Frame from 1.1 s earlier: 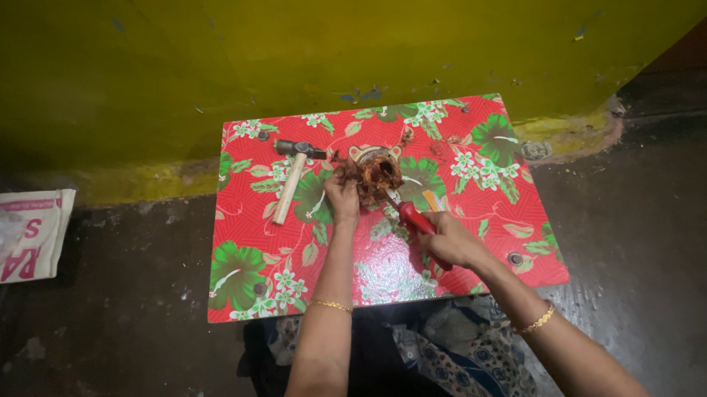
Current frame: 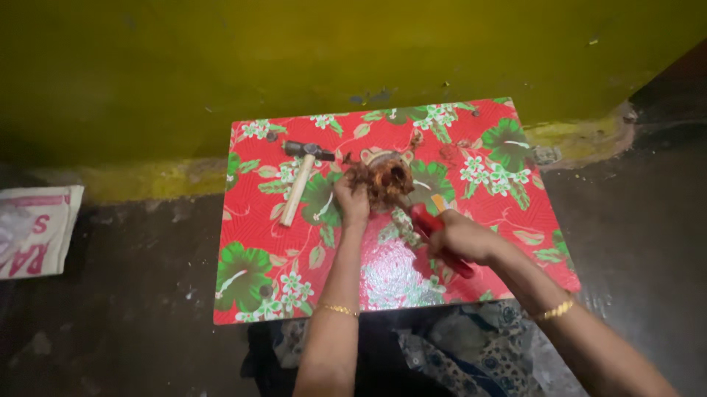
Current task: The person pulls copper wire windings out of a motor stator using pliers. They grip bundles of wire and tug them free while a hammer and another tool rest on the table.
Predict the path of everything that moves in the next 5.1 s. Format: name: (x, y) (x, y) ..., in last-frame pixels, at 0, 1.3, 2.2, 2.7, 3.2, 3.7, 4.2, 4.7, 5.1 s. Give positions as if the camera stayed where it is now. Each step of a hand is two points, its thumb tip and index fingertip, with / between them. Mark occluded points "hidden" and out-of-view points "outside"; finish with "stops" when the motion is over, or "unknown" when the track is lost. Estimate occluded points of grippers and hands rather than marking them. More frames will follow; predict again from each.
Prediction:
red-handled pliers: (428, 225) (423, 216) (414, 208) (411, 209) (406, 209) (421, 212) (410, 206) (411, 212) (474, 175)
right hand: (430, 247)/(428, 245) (425, 236)/(425, 224) (405, 222)/(404, 223) (391, 229)/(401, 230) (395, 229)/(397, 225) (411, 219)/(406, 228) (402, 221)/(413, 217) (393, 225)/(395, 230) (467, 191)/(458, 184)

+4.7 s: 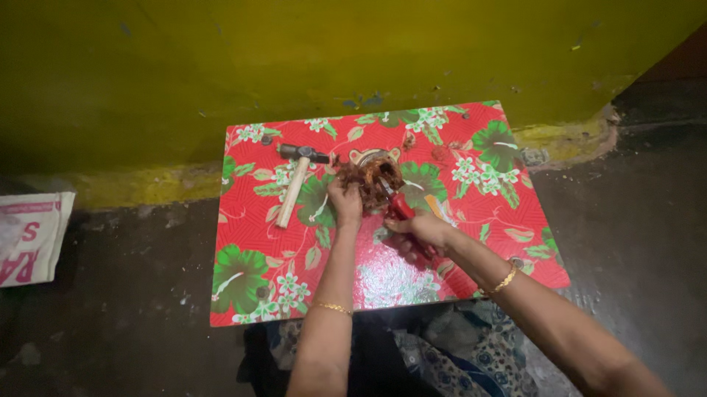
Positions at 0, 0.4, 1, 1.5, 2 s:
red-handled pliers: (404, 213) (463, 175) (428, 191) (425, 176) (418, 195)
right hand: (386, 226)/(389, 231) (458, 191)/(449, 184) (436, 214)/(434, 199) (424, 209)/(427, 194) (426, 216)/(416, 210)

